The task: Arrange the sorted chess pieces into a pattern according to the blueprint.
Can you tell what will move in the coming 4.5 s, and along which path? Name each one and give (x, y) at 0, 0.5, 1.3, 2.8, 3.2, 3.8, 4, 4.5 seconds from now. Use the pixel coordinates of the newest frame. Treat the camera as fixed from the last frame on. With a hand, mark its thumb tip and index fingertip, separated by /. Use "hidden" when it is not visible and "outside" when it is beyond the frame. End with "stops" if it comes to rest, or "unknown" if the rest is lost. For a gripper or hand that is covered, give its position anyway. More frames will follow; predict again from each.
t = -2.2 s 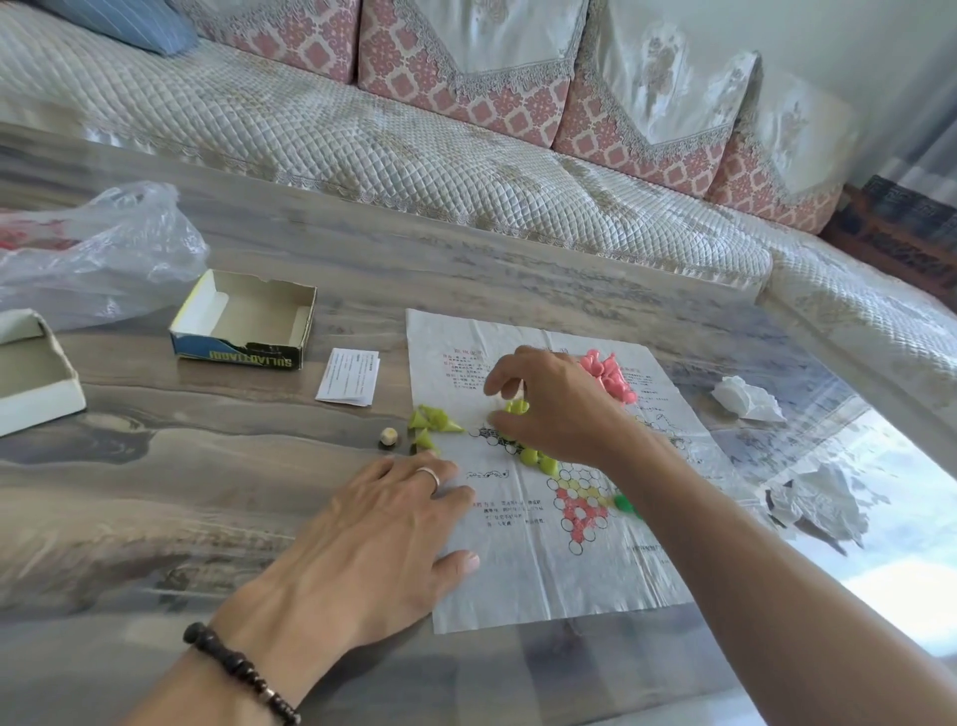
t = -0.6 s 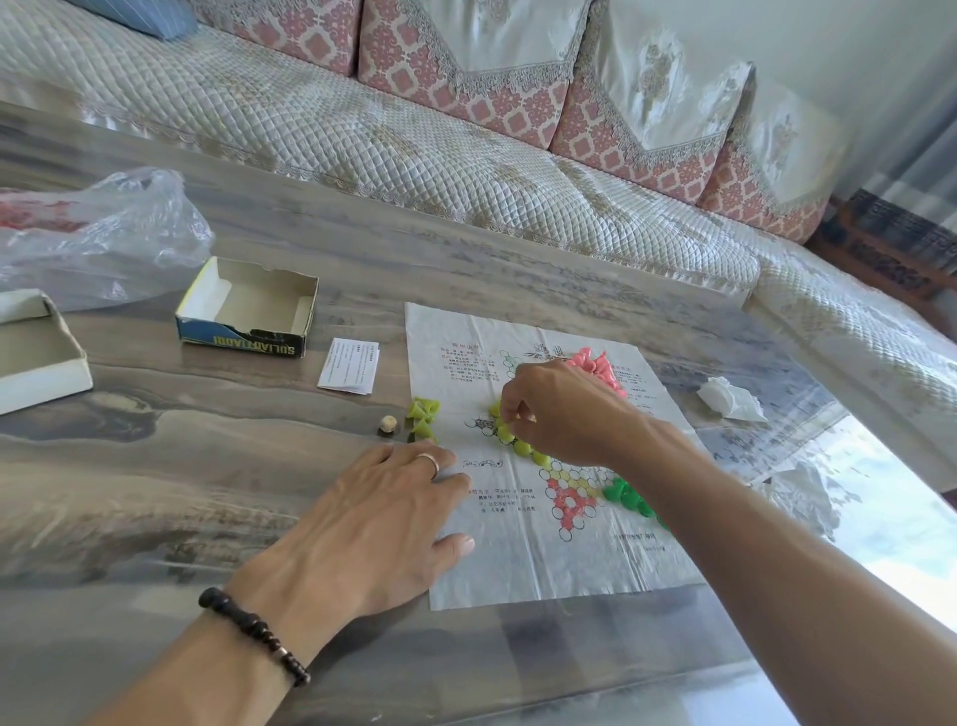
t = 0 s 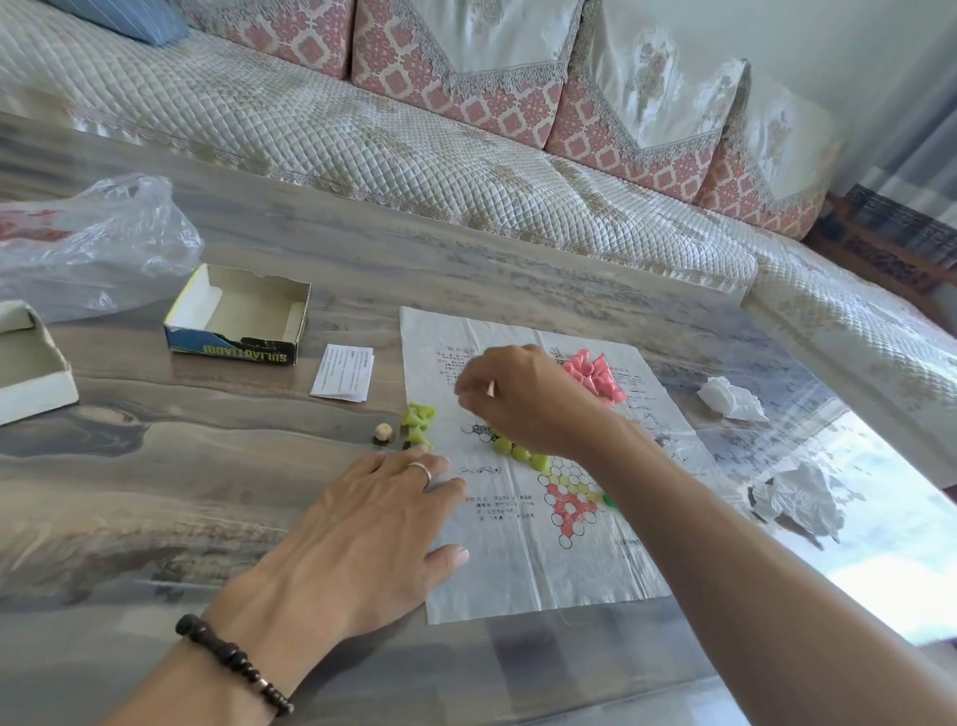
yellow-green cone piece: (425, 412) (417, 408) (488, 418) hidden hidden hidden hidden hidden
yellow-green cone piece: (411, 418) (411, 418) (411, 418) (468, 375) (486, 430) hidden hidden hidden
yellow-green cone piece: (417, 436) (417, 436) (417, 436) (417, 436) (417, 436) (419, 438) (415, 432) (483, 393)
left hand: (483, 534)/(468, 493) (472, 544)/(478, 465) (481, 527)/(478, 456) (478, 528)/(477, 460) (479, 529)/(474, 462) (477, 529)/(466, 471) (469, 535)/(461, 471) (464, 532)/(437, 503)
right hand: (467, 388)/(456, 393) (425, 405)/(413, 399) (494, 403)/(485, 402) (478, 368)/(465, 379) (493, 424)/(479, 422) (419, 431)/(416, 418) (421, 432)/(419, 431) (495, 385)/(496, 398)

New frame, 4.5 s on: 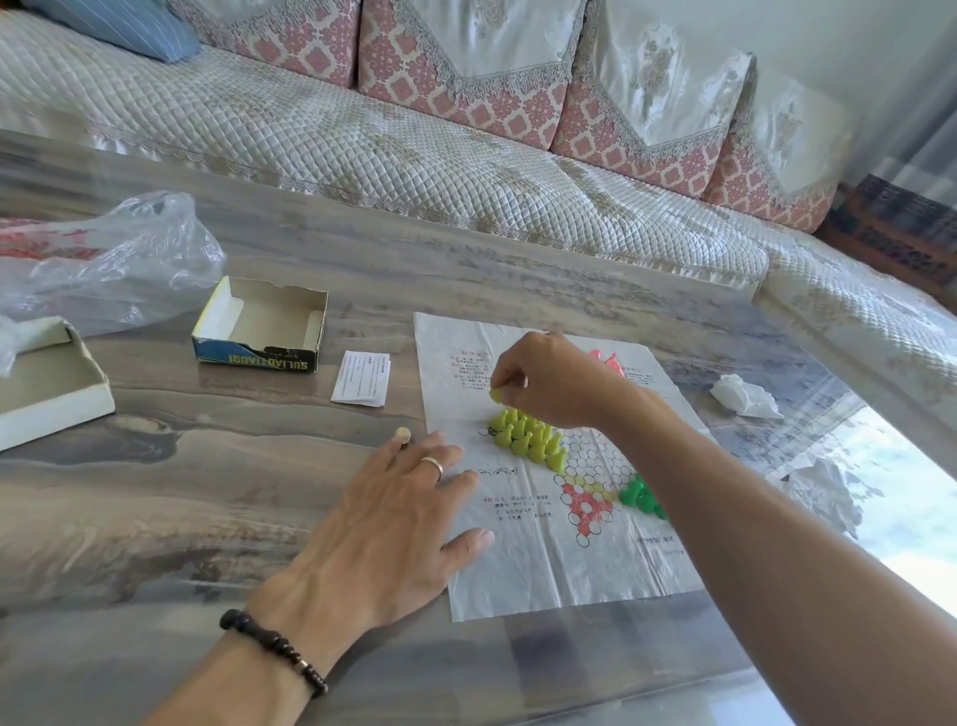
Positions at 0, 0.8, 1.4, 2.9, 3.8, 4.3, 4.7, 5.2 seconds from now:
yellow-green cone piece: (498, 395) (482, 429) stops
pink cone piece: hidden hidden (601, 383) (572, 376) (567, 382) stops
pink cone piece: hidden hidden hidden hidden (597, 384) (578, 378) stops
left hand: (484, 531)/(456, 504) (479, 510)/(450, 493) (507, 447)/(463, 415) (509, 429)/(472, 408) stops
right hand: (510, 388)/(510, 400) (518, 368)/(513, 368) (612, 366)/(601, 366) (575, 375)/(579, 368) (617, 390)/(608, 393) (581, 375)/(584, 372) (603, 353)/(581, 349) (594, 353)/(579, 352)

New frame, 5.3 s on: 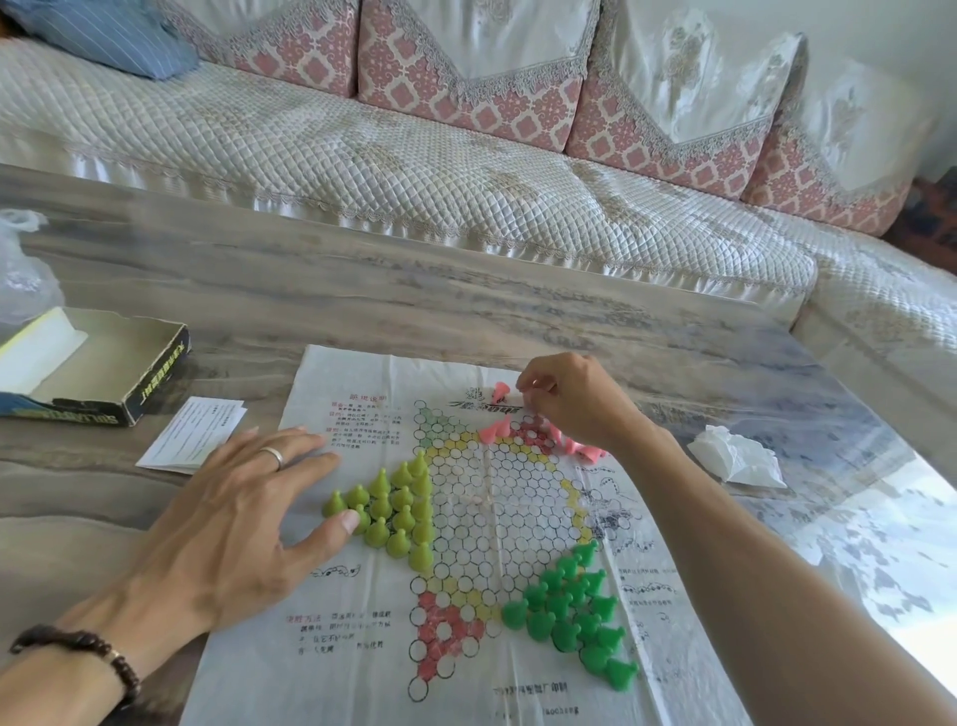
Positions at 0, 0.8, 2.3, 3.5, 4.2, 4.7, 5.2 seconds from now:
pink cone piece: (529, 392) (517, 422) stops
pink cone piece: hidden hidden hidden hidden (545, 391) (547, 349) (522, 453)
right hand: (534, 388)/(520, 388) (528, 414)/(518, 404) (543, 408)/(528, 401) (544, 393)/(550, 402) (543, 385)/(545, 376) (545, 353)/(541, 353) (523, 456)/(533, 463)

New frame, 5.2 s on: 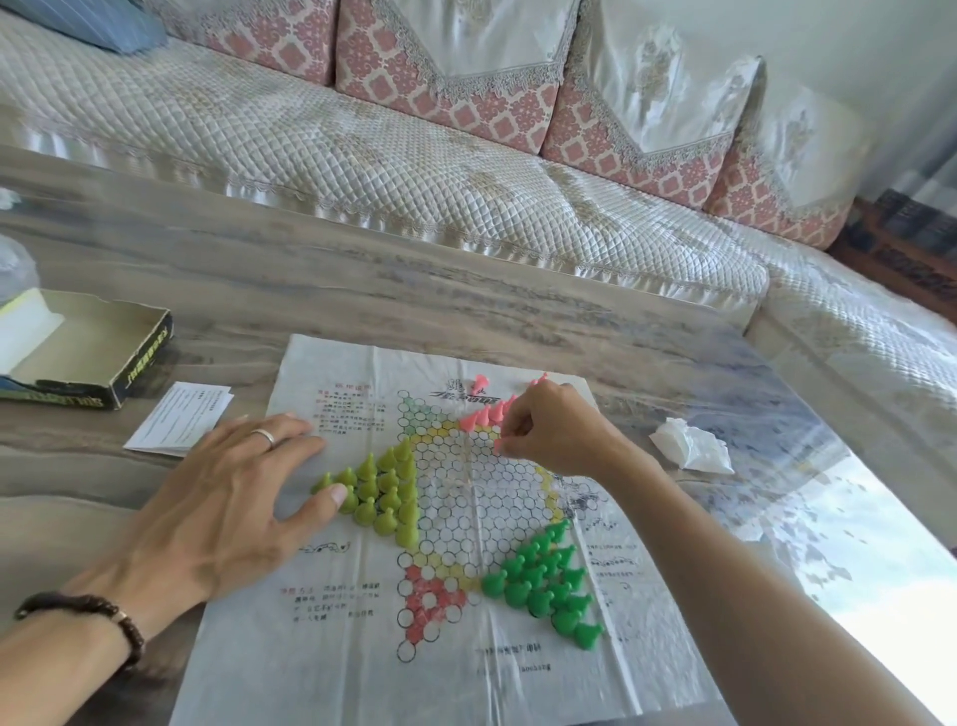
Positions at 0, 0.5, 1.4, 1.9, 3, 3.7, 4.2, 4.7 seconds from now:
pink cone piece: (478, 385) (478, 385) (481, 373) (508, 422) (500, 427) stops
pink cone piece: hidden hidden hidden hidden (536, 418) (536, 415) (515, 422) (513, 422)
right hand: (500, 444)/(510, 449) (487, 442)/(496, 447) (486, 373)/(472, 373) (514, 421)/(509, 417) (561, 422)/(543, 409) (541, 414)/(543, 423) (521, 424)/(527, 431) (551, 405)/(552, 416)

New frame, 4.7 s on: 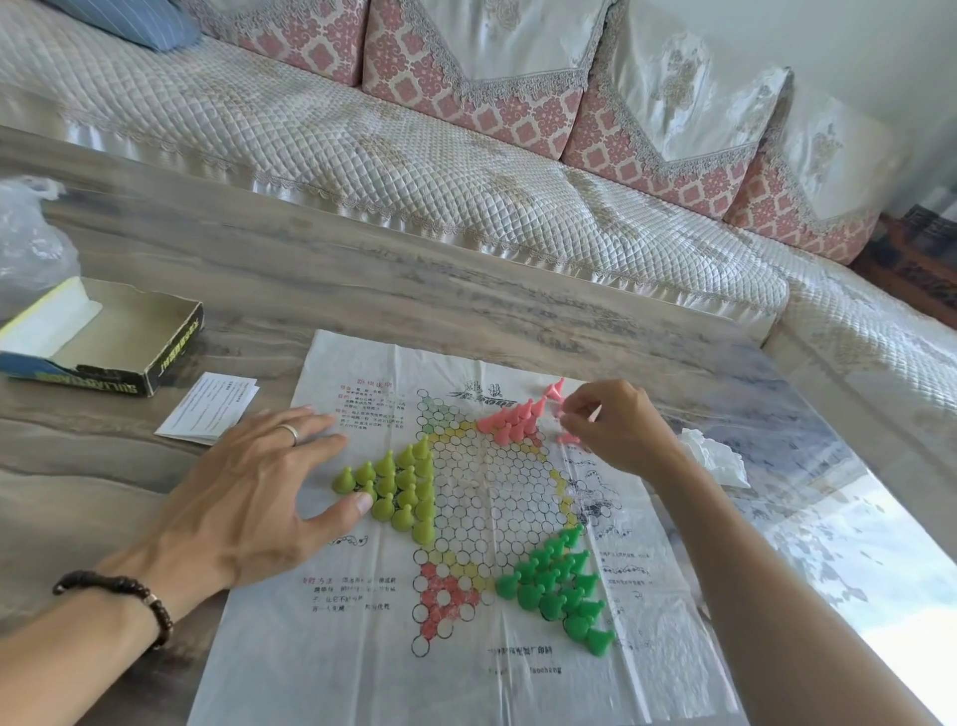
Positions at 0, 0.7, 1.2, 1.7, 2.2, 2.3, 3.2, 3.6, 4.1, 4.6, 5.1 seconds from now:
pink cone piece: (568, 439) (564, 433) (538, 422) (535, 421) (535, 421) (535, 421) hidden hidden hidden hidden hidden
pink cone piece: hidden hidden hidden (580, 439) (577, 439) (582, 424) (521, 448) stops
pink cone piece: hidden hidden hidden hidden hidden hidden hidden (553, 404) (554, 401) (555, 400) (569, 429)
right hand: (569, 410)/(569, 422) (570, 422)/(564, 433) (547, 421)/(549, 428) (590, 413)/(575, 408) (585, 434)/(584, 429) (582, 422)/(582, 422) (525, 449)/(530, 456) (563, 433)/(555, 436) (553, 399)/(549, 388) (557, 408)/(560, 399) (574, 440)/(572, 434)

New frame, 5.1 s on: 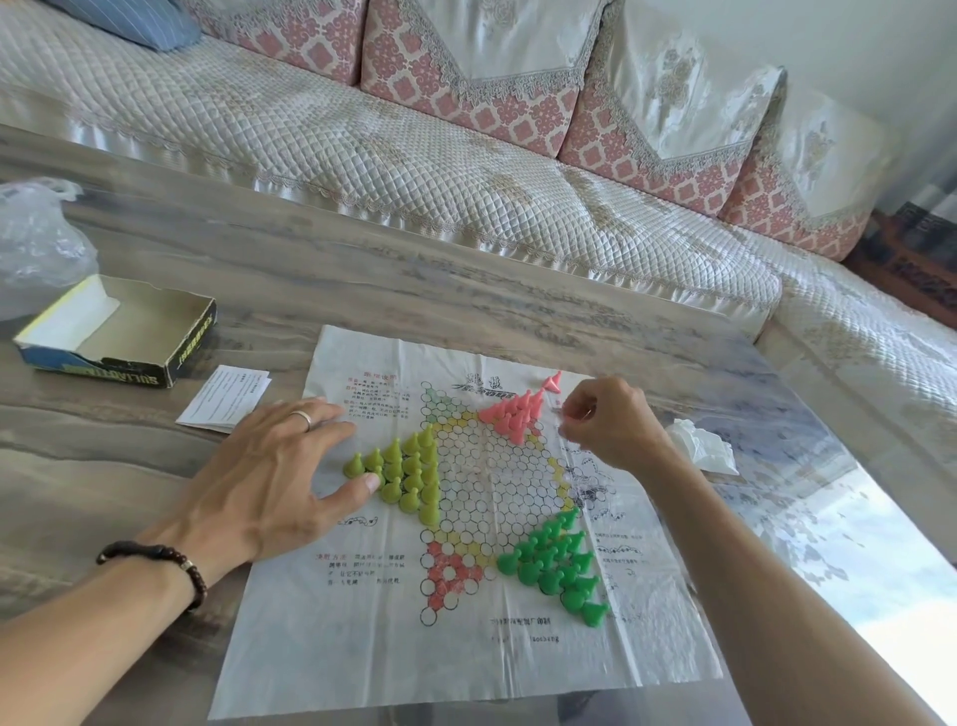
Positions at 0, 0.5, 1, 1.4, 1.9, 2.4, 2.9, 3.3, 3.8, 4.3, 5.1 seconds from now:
pink cone piece: (565, 419) (557, 450) (534, 433) (530, 430) (530, 430) (530, 430) (530, 430) (530, 430) (530, 430) (530, 430) hidden
pink cone piece: hidden (567, 410) (566, 410) (565, 410) (564, 411) (554, 426) (542, 427) (541, 424) (541, 424) (541, 424) hidden
pink cone piece: hidden hidden hidden hidden hidden (548, 386) (548, 386) (548, 386) (549, 387) (564, 448) (534, 447)
left hand: (373, 477)/(351, 434) (372, 477)/(350, 435) (373, 479)/(349, 438) (373, 479)/(348, 439) (372, 479)/(348, 439) (372, 478)/(349, 436) (373, 478)/(348, 440) (370, 480)/(349, 438) (378, 499)/(351, 433) stops
right hand: (570, 429)/(569, 424) (553, 448)/(560, 450) (539, 437)/(538, 436) (553, 429)/(548, 424) (568, 407)/(562, 402) (565, 429)/(553, 438) (548, 429)/(549, 429) (570, 429)/(557, 416) (562, 390)/(551, 384) (574, 445)/(568, 443) (535, 447)/(539, 450)

